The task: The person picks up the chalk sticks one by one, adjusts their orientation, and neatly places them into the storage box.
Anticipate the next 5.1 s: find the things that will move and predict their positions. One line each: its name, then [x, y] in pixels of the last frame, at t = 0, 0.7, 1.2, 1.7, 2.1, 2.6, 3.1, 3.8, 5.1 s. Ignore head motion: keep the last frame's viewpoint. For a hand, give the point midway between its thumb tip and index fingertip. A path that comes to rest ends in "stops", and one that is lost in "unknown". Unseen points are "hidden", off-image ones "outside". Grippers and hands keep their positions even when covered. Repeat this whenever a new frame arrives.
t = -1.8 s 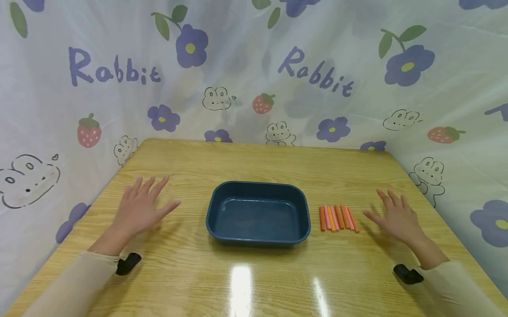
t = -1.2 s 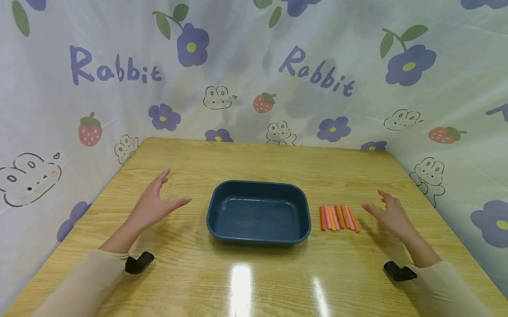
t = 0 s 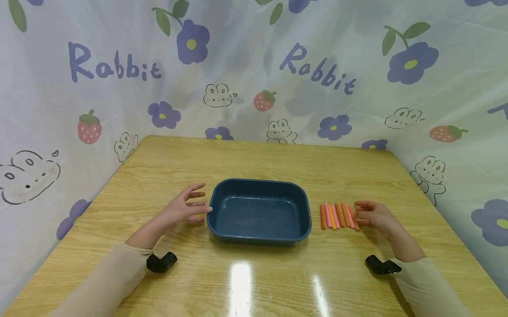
orange chalk stick: [354, 218] [353, 219] [353, 215] [350, 208] [342, 200] [331, 189] [313, 187] [296, 182] [248, 188]
right hand: [348, 210] [344, 216] [346, 209] [344, 201] [338, 193] [325, 184] [308, 182] [289, 177] [240, 183]

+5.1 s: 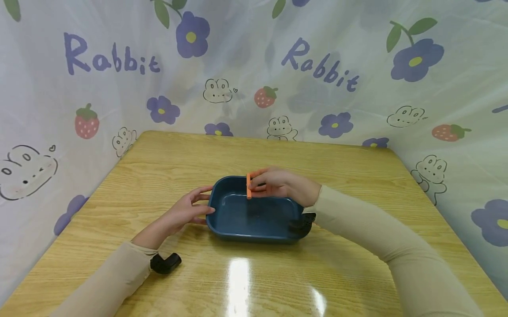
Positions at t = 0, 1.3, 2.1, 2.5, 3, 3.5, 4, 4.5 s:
orange chalk stick: [248, 186] [229, 204] [227, 209] stops
right hand: [240, 180] [221, 203] [217, 204] [221, 198] [232, 191] [254, 189] [278, 188] [299, 193]

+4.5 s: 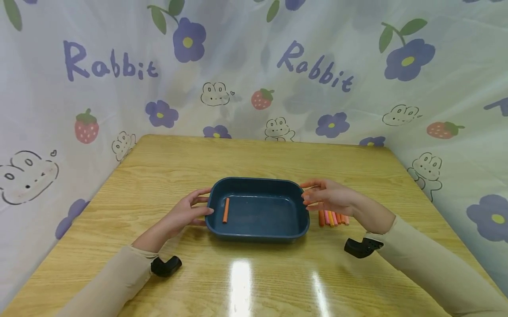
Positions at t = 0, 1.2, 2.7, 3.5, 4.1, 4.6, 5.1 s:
pink chalk stick: [347, 219] [347, 219] [347, 203] [333, 193] [316, 186] [301, 183] [287, 181]
right hand: [296, 192] [334, 205] [342, 200] [327, 191] [309, 185] [294, 181] [279, 180]

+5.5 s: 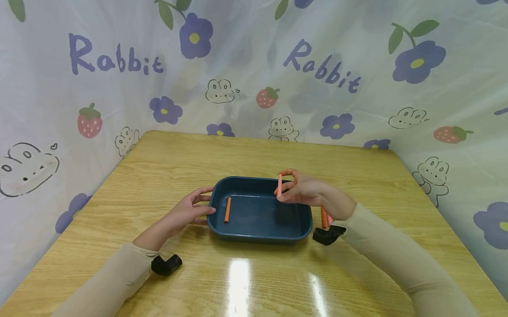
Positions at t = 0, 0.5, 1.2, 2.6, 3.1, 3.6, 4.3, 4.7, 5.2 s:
pink chalk stick: [279, 186] [262, 186] [248, 190] [234, 207] stops
right hand: [271, 184] [254, 184] [238, 190] [224, 209] [224, 203] [226, 190] [263, 185] [290, 186] [318, 189]

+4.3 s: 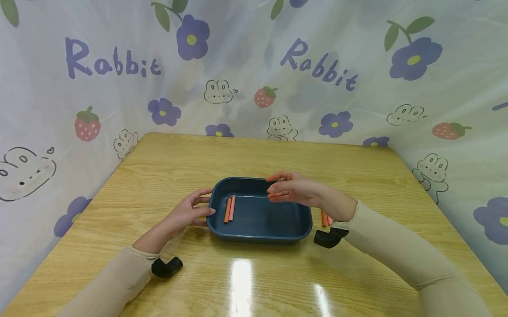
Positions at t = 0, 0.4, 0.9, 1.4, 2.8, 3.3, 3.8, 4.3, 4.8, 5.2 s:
orange chalk stick: hidden [345, 218] [345, 218] [345, 218] [345, 213] [344, 207] [336, 198] [325, 191] [309, 184] [296, 182]
right hand: [262, 185] [288, 185] [316, 188] [333, 195] [336, 208] [339, 200] [331, 191] [322, 185] [306, 179] [293, 176]

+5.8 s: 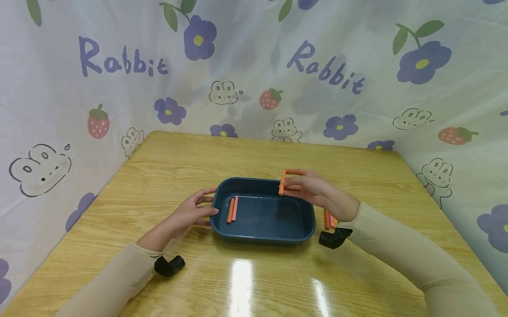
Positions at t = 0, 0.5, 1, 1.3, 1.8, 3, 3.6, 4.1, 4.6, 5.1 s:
orange chalk stick: [283, 182] [265, 182] [250, 190] [247, 197] [241, 207] stops
right hand: [278, 176] [259, 176] [241, 188] [237, 198] [232, 208] [235, 189] [254, 190] [278, 193] [302, 196] [319, 202]

